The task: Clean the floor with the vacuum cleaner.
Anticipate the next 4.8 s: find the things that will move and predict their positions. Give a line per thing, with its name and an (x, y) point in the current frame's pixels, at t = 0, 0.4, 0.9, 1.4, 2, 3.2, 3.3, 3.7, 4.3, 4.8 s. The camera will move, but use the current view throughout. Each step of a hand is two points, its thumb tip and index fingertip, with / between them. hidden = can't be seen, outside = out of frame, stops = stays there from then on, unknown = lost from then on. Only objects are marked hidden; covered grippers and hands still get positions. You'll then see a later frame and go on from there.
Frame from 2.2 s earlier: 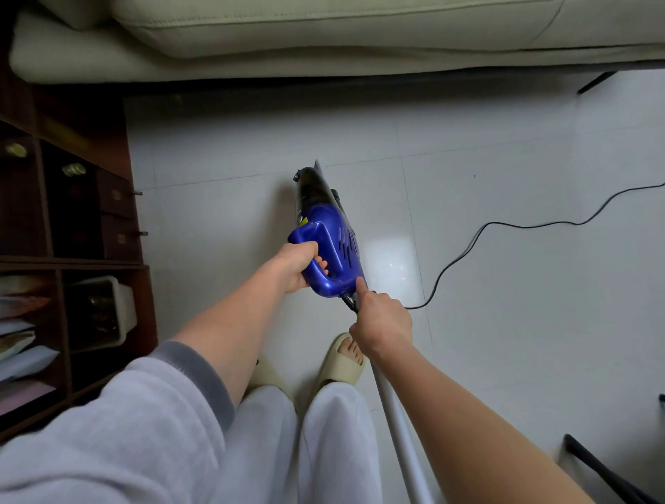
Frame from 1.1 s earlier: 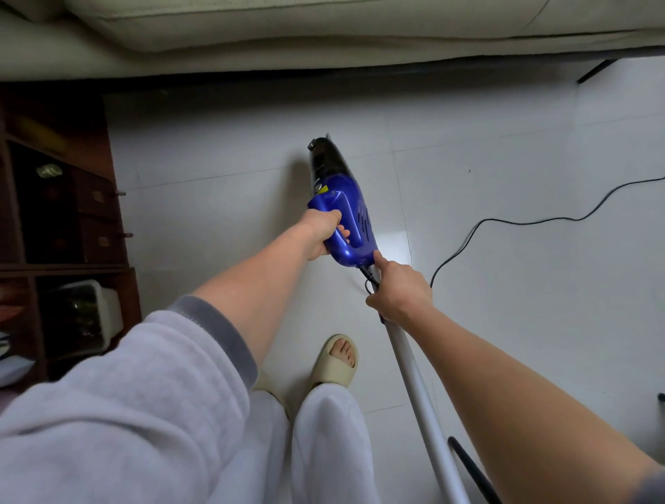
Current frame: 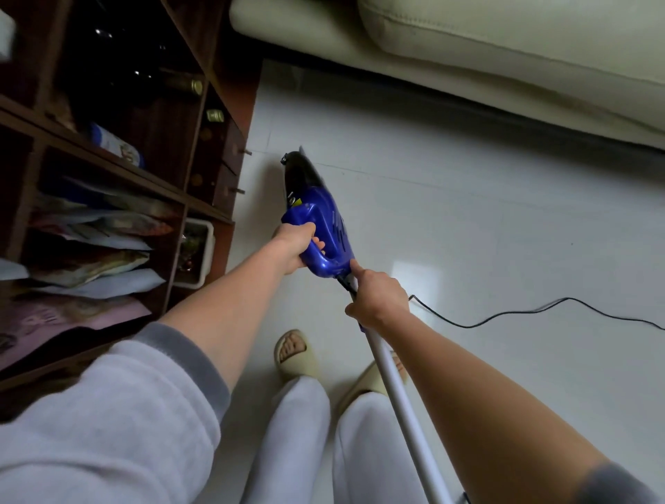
blue corded stick vacuum cleaner: (320, 216) (291, 224) (304, 223) (343, 228) (391, 240) (391, 258) (381, 257) (339, 252) (286, 254) (290, 260)
left hand: (313, 231)/(314, 234) (287, 240)/(291, 241) (296, 243)/(299, 240) (330, 247)/(332, 245) (375, 257)/(380, 257) (375, 277)/(379, 276) (366, 276)/(369, 276) (326, 273)/(329, 271) (280, 282)/(280, 280) (287, 285)/(288, 282)
right hand: (362, 303)/(351, 267) (341, 305)/(328, 269) (357, 298)/(343, 265) (388, 308)/(376, 277) (427, 330)/(416, 294) (426, 353)/(416, 313) (419, 350)/(407, 310) (382, 335)/(372, 304) (345, 329)/(327, 293) (348, 340)/(332, 305)

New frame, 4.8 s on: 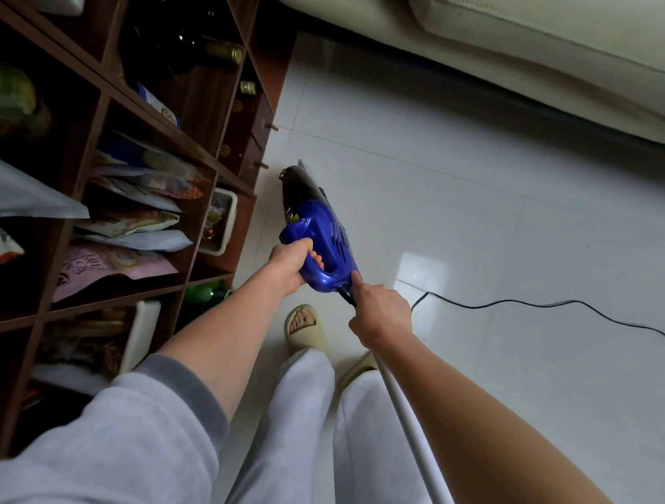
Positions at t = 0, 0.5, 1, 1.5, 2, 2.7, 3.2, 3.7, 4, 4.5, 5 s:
blue corded stick vacuum cleaner: (320, 230) (353, 233) (308, 195) (321, 189) (320, 182) (431, 210) (359, 177) (401, 181) (464, 207) (489, 244) (441, 235)
left hand: (313, 254)/(315, 251) (343, 255)/(345, 253) (302, 214)/(305, 213) (315, 211)/(318, 208) (313, 199)/(317, 198) (421, 225)/(424, 225) (348, 192)/(350, 193) (389, 196)/(391, 197) (451, 218)/(451, 220) (474, 256)/(469, 257) (422, 253)/(423, 253)
right hand: (369, 309)/(355, 276) (395, 318)/(383, 284) (353, 262)/(344, 238) (370, 256)/(357, 228) (362, 255)/(351, 227) (449, 304)/(445, 276) (375, 266)/(374, 237) (418, 271)/(413, 236) (474, 298)/(471, 266) (491, 341)/(493, 306) (455, 329)/(456, 286)

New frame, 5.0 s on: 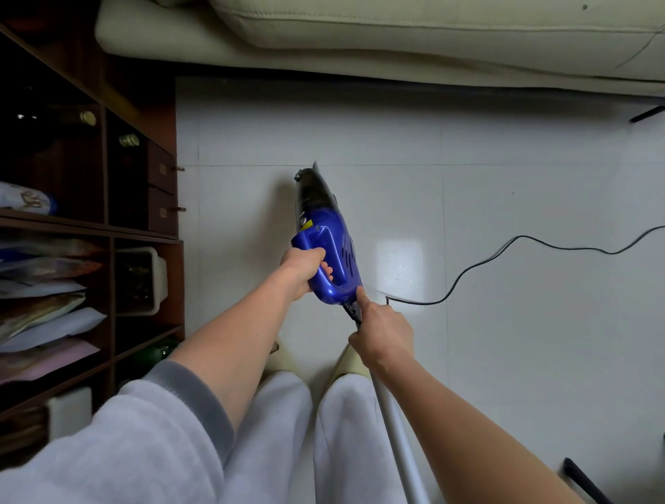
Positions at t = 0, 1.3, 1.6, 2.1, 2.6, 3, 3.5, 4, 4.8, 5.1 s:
blue corded stick vacuum cleaner: (331, 239) (465, 219) (481, 216) (367, 202) (253, 276) (286, 274) (294, 301) (218, 356) (412, 298) (504, 283)
left hand: (321, 261)/(323, 260) (449, 233)/(449, 230) (476, 232)/(461, 227) (364, 220)/(360, 218) (260, 297)/(262, 290) (289, 298)/(290, 291) (301, 322)/(297, 315) (227, 377)/(233, 367) (415, 318)/(418, 314) (503, 303)/(494, 297)
right hand: (367, 327)/(360, 284) (477, 305)/(476, 281) (485, 302)/(486, 276) (412, 276)/(399, 249) (322, 328)/(298, 296) (343, 351)/(325, 311) (355, 377)/(334, 334) (289, 422)/(268, 387) (482, 371)/(454, 333) (553, 376)/(531, 339)

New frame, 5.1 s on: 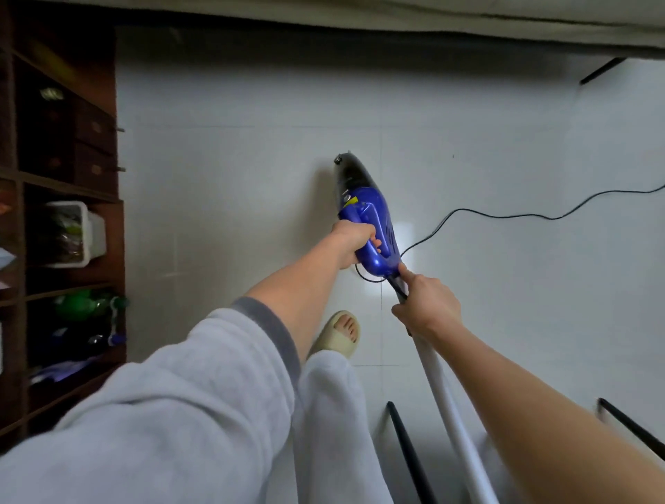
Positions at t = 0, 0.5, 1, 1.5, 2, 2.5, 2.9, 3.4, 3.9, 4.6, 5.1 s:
blue corded stick vacuum cleaner: (371, 218) (327, 261) (235, 337) (264, 342) (323, 320) (310, 317) (417, 302) (489, 308) (488, 288) (514, 336) (503, 406)
left hand: (369, 237)/(369, 235) (329, 283)/(333, 279) (239, 362)/(245, 352) (266, 367)/(270, 353) (321, 345)/(325, 338) (305, 335)/(309, 331) (404, 314)/(410, 314) (468, 322)/(476, 322) (464, 299)/(474, 299) (488, 335)/(494, 337) (476, 403)/(489, 413)
right hand: (406, 306)/(397, 274) (376, 342)/(363, 302) (296, 404)/(278, 367) (322, 417)/(307, 383) (375, 404)/(361, 362) (355, 407)/(343, 372) (436, 396)/(431, 367) (499, 403)/(496, 372) (473, 373)/(483, 349) (461, 411)/(477, 386) (446, 476)/(460, 452)

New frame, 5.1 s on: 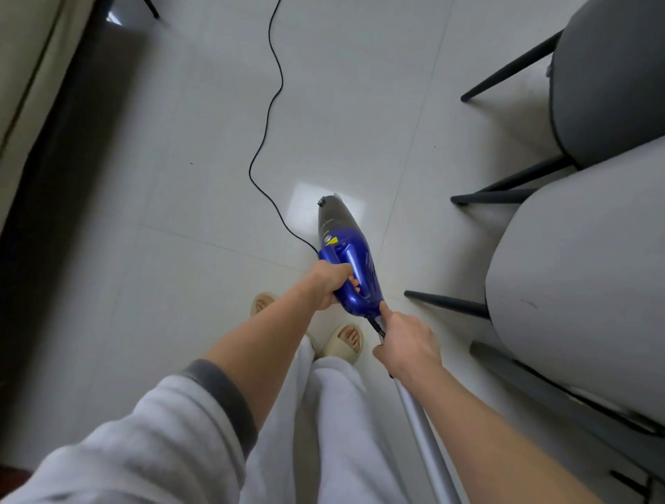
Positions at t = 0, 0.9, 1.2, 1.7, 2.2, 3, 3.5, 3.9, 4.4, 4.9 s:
blue corded stick vacuum cleaner: (352, 258) (361, 332) (329, 341) (346, 350) (239, 311) (274, 304) (291, 303) (237, 264) (166, 222) (143, 203)
left hand: (346, 278)/(351, 274) (355, 347)/(361, 344) (320, 354)/(325, 354) (338, 363)/(342, 362) (237, 329)/(237, 326) (273, 325)/(274, 324) (291, 322)/(294, 321) (242, 281)/(241, 279) (175, 246)/(175, 241) (157, 230)/(154, 225)
right hand: (385, 337)/(380, 309) (382, 425)/(380, 392) (337, 434)/(340, 404) (344, 443)/(351, 411) (282, 387)/(277, 352) (324, 381)/(313, 344) (348, 378)/(335, 348) (298, 320)/(282, 289) (227, 266)/(211, 241) (207, 235)/(184, 210)

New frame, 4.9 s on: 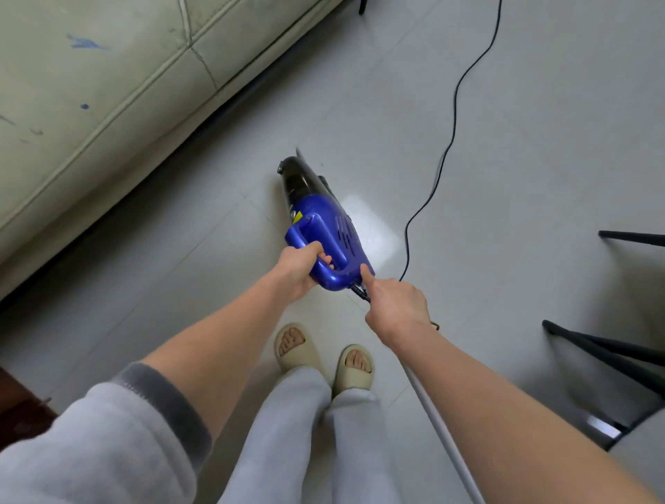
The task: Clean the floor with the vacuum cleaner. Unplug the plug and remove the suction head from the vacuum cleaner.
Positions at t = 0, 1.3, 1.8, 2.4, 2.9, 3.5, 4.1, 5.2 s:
blue corded stick vacuum cleaner: (327, 228) (287, 242) (280, 256) (290, 264) (291, 259) (297, 250) (302, 245) (302, 245)
left hand: (320, 256)/(323, 253) (277, 248)/(316, 250) (281, 272)/(323, 275) (305, 262)/(316, 269) (277, 253)/(317, 266) (278, 262)/(290, 265) (309, 262)/(309, 272) outside
right hand: (385, 300)/(365, 257) (331, 227)/(330, 230) (288, 263)/(299, 274) (300, 272)/(308, 282) (299, 269)/(310, 279) (307, 257)/(315, 252) (340, 260)/(337, 260) outside

